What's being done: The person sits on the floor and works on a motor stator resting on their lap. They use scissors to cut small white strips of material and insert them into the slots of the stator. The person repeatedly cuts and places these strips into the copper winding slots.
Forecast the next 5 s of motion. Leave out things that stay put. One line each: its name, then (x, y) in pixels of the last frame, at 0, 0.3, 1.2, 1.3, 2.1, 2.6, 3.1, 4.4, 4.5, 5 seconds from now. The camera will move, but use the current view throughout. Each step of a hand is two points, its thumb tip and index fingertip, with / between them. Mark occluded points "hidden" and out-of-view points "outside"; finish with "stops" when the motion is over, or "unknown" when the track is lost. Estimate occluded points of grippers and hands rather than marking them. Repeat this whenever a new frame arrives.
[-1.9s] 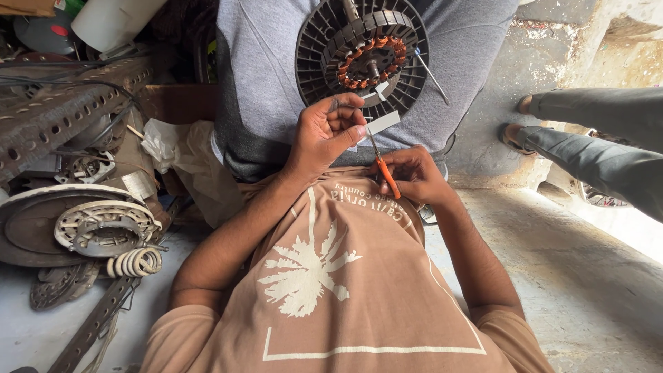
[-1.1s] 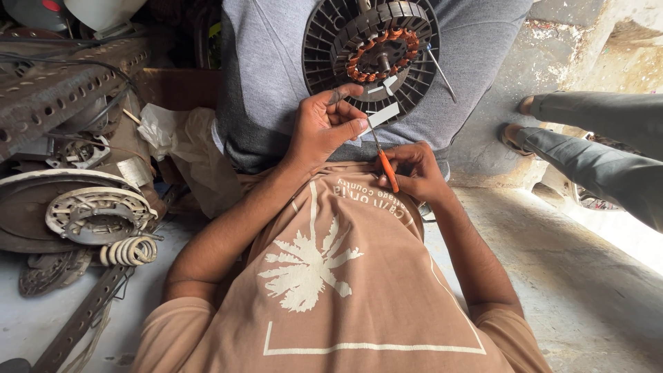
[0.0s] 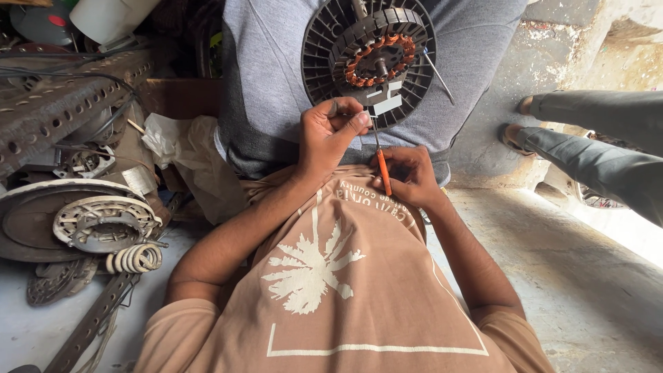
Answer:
orange-handled scissors: (380, 155) (378, 154) (380, 156) (380, 156) (379, 155) (412, 129) (416, 113) (419, 117) stops
small white insulation piece: (368, 118) (370, 121) (370, 122) (370, 122) (370, 122) (366, 128) (370, 141) (395, 169) (398, 167) (392, 162)
left hand: (364, 117)/(363, 112) (366, 117)/(365, 116) (367, 119)/(366, 118) (367, 119)/(367, 118) (368, 120)/(367, 121) (366, 127)/(363, 123) (367, 140)/(365, 122) (392, 169)/(385, 151) (394, 170)/(387, 149) (389, 164)/(373, 151)
right hand: (372, 181)/(373, 164) (368, 181)/(370, 162) (372, 181)/(372, 163) (372, 181)/(371, 164) (370, 179)/(372, 166) (396, 144)/(403, 132) (414, 138)/(428, 119) (400, 170)/(397, 166) (401, 169)/(399, 167) (400, 166)/(397, 159)

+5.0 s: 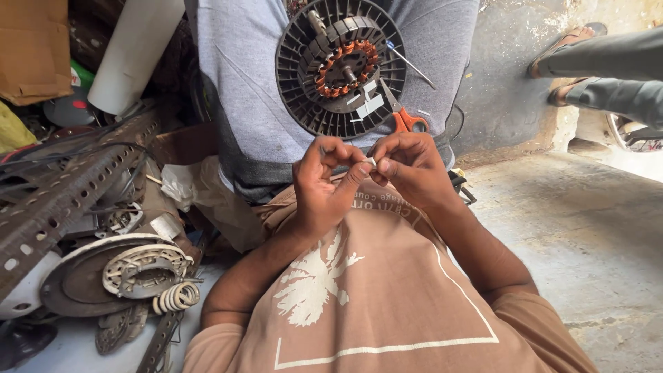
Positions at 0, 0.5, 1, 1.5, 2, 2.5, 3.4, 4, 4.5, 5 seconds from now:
motor stator with copper windings and shaft: (343, 59) (343, 59) (343, 59) (343, 59) (343, 59) (343, 59) (343, 59) (338, 80) stops
small white insulation piece: (371, 162) (366, 151) (373, 161) (368, 168) (375, 163) (377, 169) (367, 137) (339, 55) (327, 60) (322, 70)
left hand: (367, 165)/(348, 156) (360, 155)/(348, 149) (372, 160)/(366, 158) (367, 162)/(369, 164) (374, 163)/(372, 166) (375, 169)/(370, 168) (355, 132)/(347, 119) (323, 66)/(317, 46) (318, 72)/(319, 53) (318, 74)/(313, 53)
right hand: (382, 164)/(378, 158) (371, 157)/(374, 152) (377, 160)/(380, 153) (375, 167)/(378, 161) (385, 168)/(382, 160) (382, 171)/(382, 163) (376, 136)/(381, 132) (346, 58)/(343, 50) (335, 60)/(332, 48) (331, 62)/(327, 58)

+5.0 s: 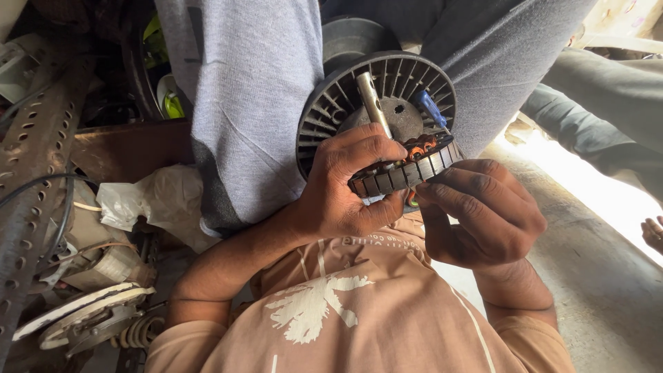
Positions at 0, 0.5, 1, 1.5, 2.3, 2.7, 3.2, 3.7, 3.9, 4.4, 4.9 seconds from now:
orange-handled scissors: (412, 197) (412, 197) (412, 197) (412, 197) (412, 197) (412, 197) (412, 197) (412, 197) (412, 197) (446, 184) (416, 203)
motor stator with copper windings and shaft: (405, 167) (405, 168) (403, 164) (400, 162) (396, 156) (393, 148) (397, 149) (409, 168) (418, 177) (425, 151) (425, 151)
left hand: (400, 185)/(402, 158) (400, 184)/(400, 159) (398, 183)/(397, 154) (388, 177)/(392, 149) (400, 174)/(384, 142) (389, 149)/(382, 136) (407, 173)/(402, 140) (414, 189)/(406, 157) (414, 200)/(402, 172) (423, 201)/(429, 187) (395, 195)/(404, 190)
right hand: (424, 177)/(426, 182) (424, 181)/(421, 183) (423, 186)/(415, 180) (422, 188)/(416, 179) (423, 181)/(435, 173) (421, 171)/(452, 167) (415, 181)/(447, 168) (425, 192)/(436, 189) (472, 189)/(480, 182) (435, 211)/(461, 188) (422, 230)/(416, 208)

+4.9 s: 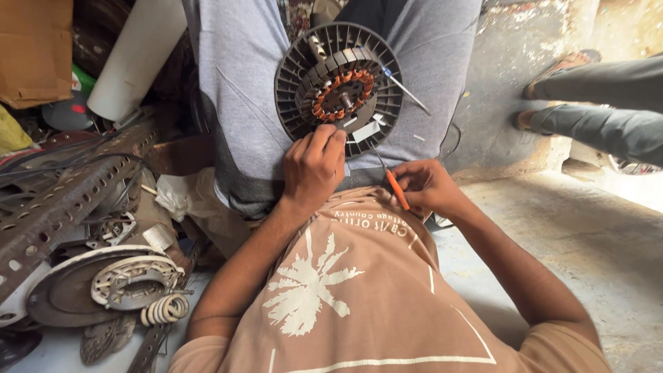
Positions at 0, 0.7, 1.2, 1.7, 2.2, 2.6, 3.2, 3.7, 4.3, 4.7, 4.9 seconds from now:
orange-handled scissors: (390, 175) (387, 171) (373, 183) (372, 183) (385, 152) (380, 145) (360, 183) (358, 181) (380, 158) (400, 137) (379, 185)
white insulation strip: (366, 132) (366, 132) (359, 149) (359, 152) (360, 164) (365, 171) (345, 148) (346, 149) (347, 152) (350, 159) (352, 168)
left hand: (343, 141)/(344, 131) (346, 142)/(343, 133) (349, 156)/(358, 168) (349, 159)/(355, 174) (351, 165)/(352, 178) (359, 175)/(357, 173) (339, 151)/(340, 166) (341, 152)/(336, 170) (339, 154)/(339, 166) (342, 158)/(339, 169) (345, 169)/(341, 174)
right hand: (397, 196)/(387, 176) (389, 192)/(382, 174) (376, 204)/(365, 181) (372, 205)/(364, 183) (368, 174)/(374, 147) (374, 167)/(370, 144) (352, 208)/(349, 186) (352, 208)/(352, 189) (367, 180)/(374, 159) (402, 159)/(405, 147) (381, 207)/(376, 182)

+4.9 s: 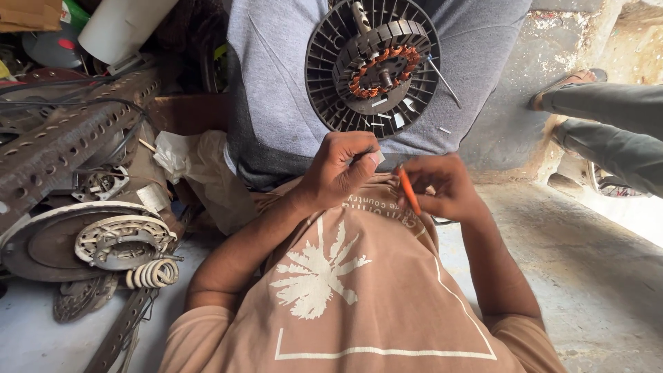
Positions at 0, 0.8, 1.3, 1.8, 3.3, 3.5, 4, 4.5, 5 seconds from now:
orange-handled scissors: (404, 179) (397, 190) (418, 178) (432, 120) (424, 119) stops
white insulation strip: (378, 157) (382, 166) (384, 164) (383, 153) (404, 178) (404, 178) (393, 172) (402, 177) (405, 176)
left hand: (379, 157)/(369, 162) (383, 166)/(369, 172) (384, 164)/(374, 170) (385, 159)/(370, 171) (403, 180)/(399, 177) (405, 182)/(398, 180) (397, 172)/(393, 164) (402, 171)/(398, 172) (405, 175)/(403, 175)
right hand: (401, 201)/(399, 175) (406, 214)/(396, 180) (409, 189)/(410, 167) (431, 138)/(441, 126) (410, 180)/(407, 173) (408, 178)/(406, 176) (399, 175)/(401, 168) (408, 182)/(410, 173) (406, 180)/(408, 174)

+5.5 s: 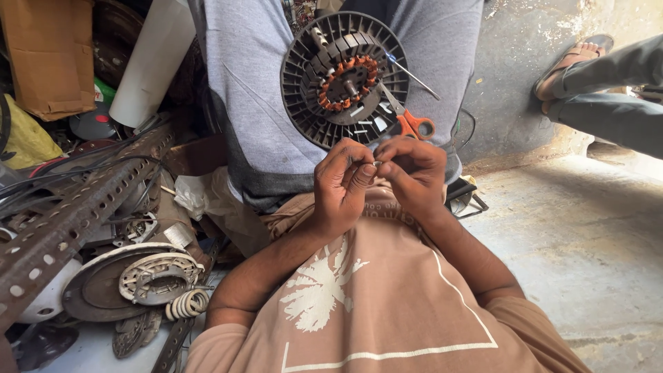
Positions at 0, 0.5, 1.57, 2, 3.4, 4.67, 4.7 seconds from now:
motor stator with copper windings and shaft: (344, 74) (333, 53) (334, 73) (336, 74) (334, 75) (337, 82) (338, 82)
white insulation strip: (376, 164) (374, 106) (331, 70) (331, 64) (325, 76) hidden hidden
left hand: (373, 165)/(371, 165) (328, 87)/(311, 64) (324, 78)/(322, 54) (326, 80)/(321, 55) (328, 83)/(317, 55) (323, 68)/(313, 61) (323, 65)/(314, 60)
right hand: (379, 167)/(382, 158) (382, 104)/(382, 99) (341, 66)/(333, 58) (344, 55)/(337, 53) (340, 69)/(326, 62) (347, 76)/(369, 69) (349, 78)/(370, 68)

